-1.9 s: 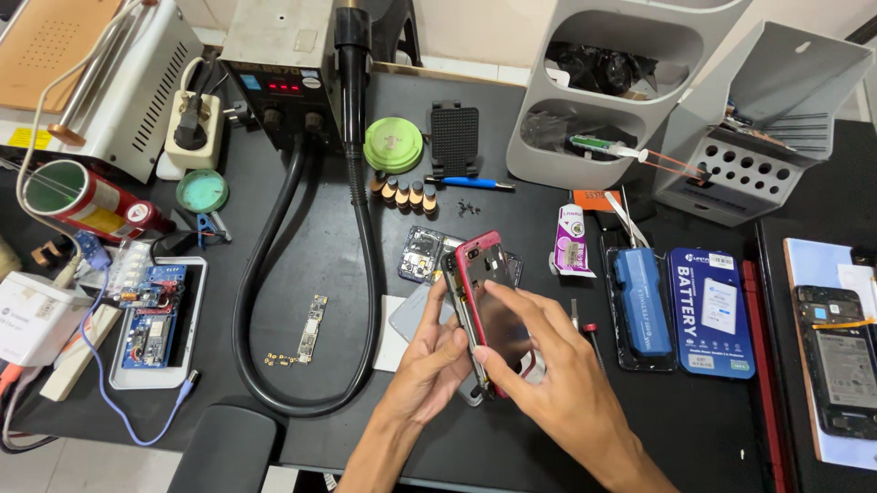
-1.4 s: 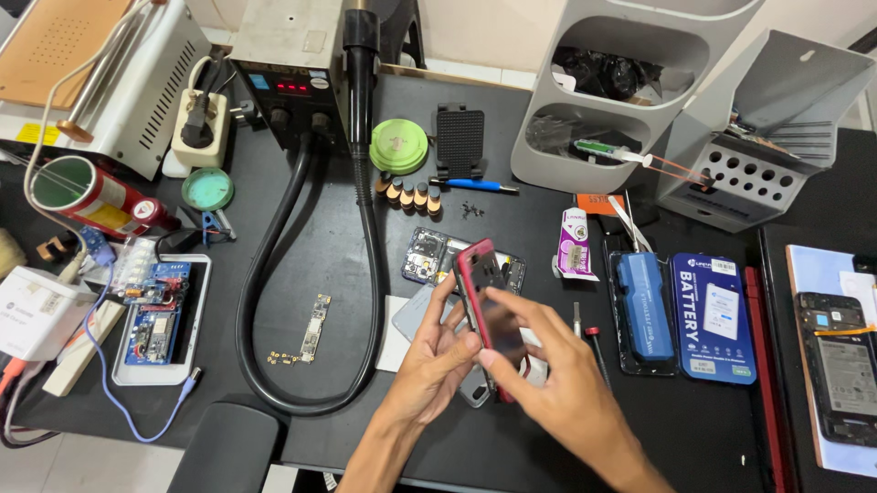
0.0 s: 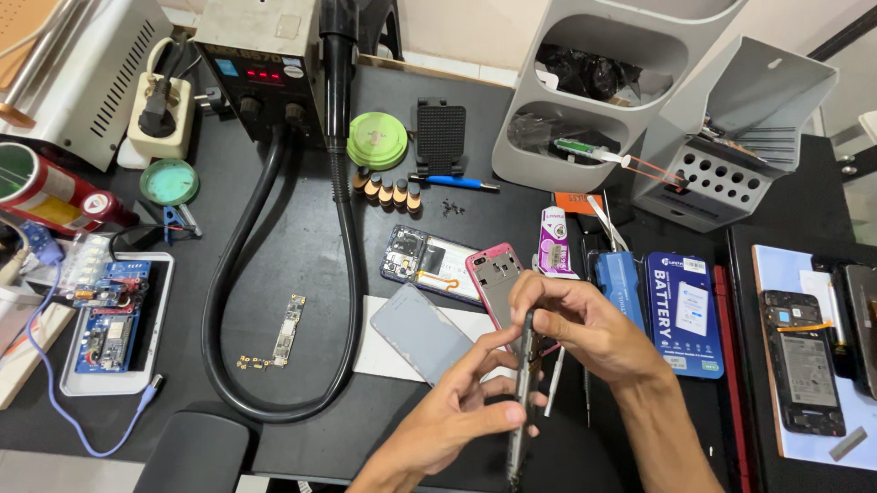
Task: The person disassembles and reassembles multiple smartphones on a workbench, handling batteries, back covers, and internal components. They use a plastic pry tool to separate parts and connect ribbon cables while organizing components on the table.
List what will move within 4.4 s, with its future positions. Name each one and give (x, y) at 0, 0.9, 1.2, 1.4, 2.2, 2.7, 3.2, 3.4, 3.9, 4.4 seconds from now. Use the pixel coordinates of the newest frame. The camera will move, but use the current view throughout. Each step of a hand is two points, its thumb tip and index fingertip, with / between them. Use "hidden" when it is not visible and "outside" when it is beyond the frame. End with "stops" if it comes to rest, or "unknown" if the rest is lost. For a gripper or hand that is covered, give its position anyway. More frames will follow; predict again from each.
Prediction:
opened smartphone with yellow-edged battery: (521, 397) (538, 396) (537, 400) (532, 401) (447, 313) (441, 323) (449, 320) (430, 309) (451, 334) (495, 333)
pink phone back frame: (499, 283) (499, 283) (499, 283) (499, 283) (520, 287) (469, 310) (454, 316) (430, 309) (451, 334) (495, 332)
left hand: (519, 411)/(522, 328) (544, 442)/(525, 328) (543, 449)/(527, 333) (535, 441)/(524, 332) (420, 315)/(433, 266) (431, 314)/(435, 274) (454, 322)/(434, 271) (427, 316)/(412, 258) (440, 329)/(450, 284) (439, 337)/(443, 311)
right hand: (535, 322)/(526, 329) (552, 328)/(532, 326) (551, 334)/(542, 339) (545, 328)/(531, 332) (508, 326)/(531, 278) (460, 363)/(477, 307) (440, 384)/(458, 315) (452, 417)/(465, 327) (489, 366)/(484, 355) (529, 347)/(530, 337)

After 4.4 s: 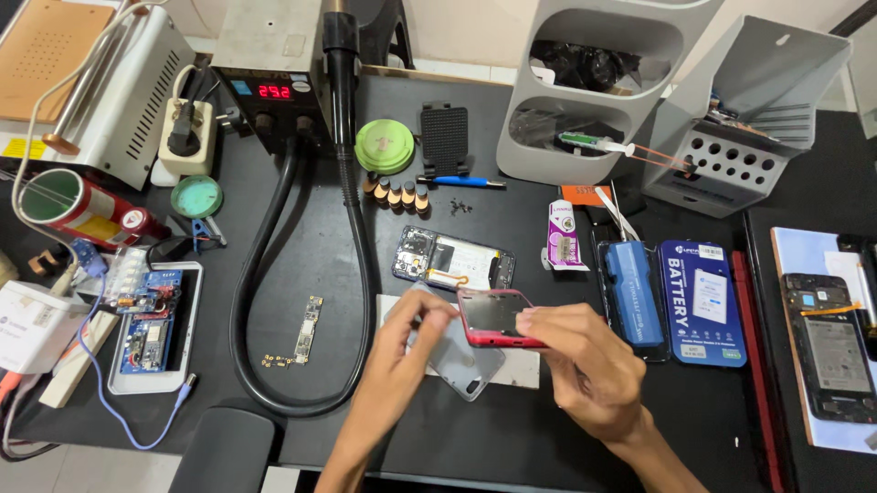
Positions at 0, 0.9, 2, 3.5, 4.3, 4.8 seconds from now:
opened smartphone with yellow-edged battery: (499, 320) (513, 323) (484, 333) (489, 345) (487, 318) (489, 326)
pink phone back frame: (499, 319) (513, 319) (484, 330) (489, 341) (487, 315) (490, 323)
left hand: (447, 327)/(452, 303) (486, 358)/(475, 287) (452, 352)/(468, 317) (486, 358)/(495, 331) (457, 335)/(452, 318) (462, 343)/(458, 333)
right hand: (533, 334)/(532, 323) (555, 331)/(552, 316) (504, 343)/(507, 322) (514, 354)/(515, 330) (508, 334)/(509, 302) (510, 332)/(508, 314)

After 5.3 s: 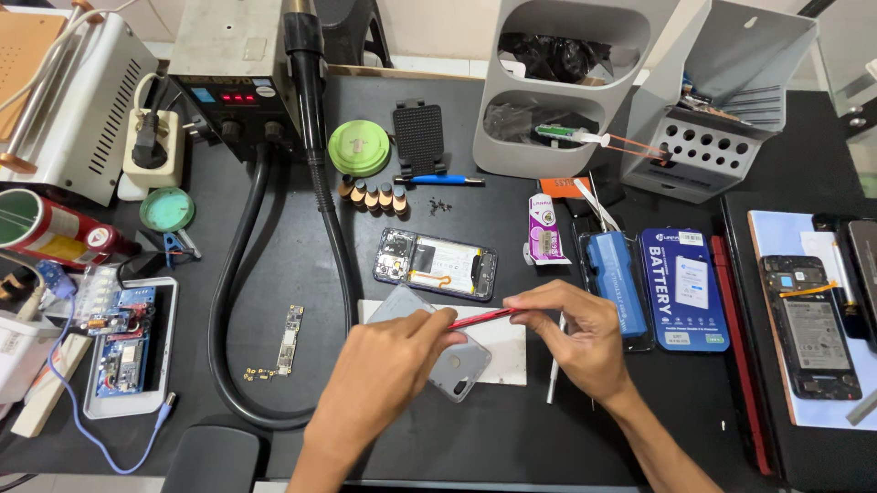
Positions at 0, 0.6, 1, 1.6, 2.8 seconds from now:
opened smartphone with yellow-edged battery: (480, 320) (433, 336) (452, 299) (506, 273) (380, 294)
pink phone back frame: (480, 318) (433, 333) (446, 294) (506, 273) (380, 294)
red-capped black screwdriver: (563, 323) (563, 323) hidden hidden (589, 308)
left hand: (456, 344)/(444, 320) (430, 346)/(426, 322) (430, 309)/(429, 292) (509, 360)/(492, 315) (375, 287)/(374, 255)
right hand: (521, 320)/(516, 304) (460, 346)/(455, 320) (482, 309)/(481, 276) (513, 294)/(488, 286) (597, 331)/(608, 302)

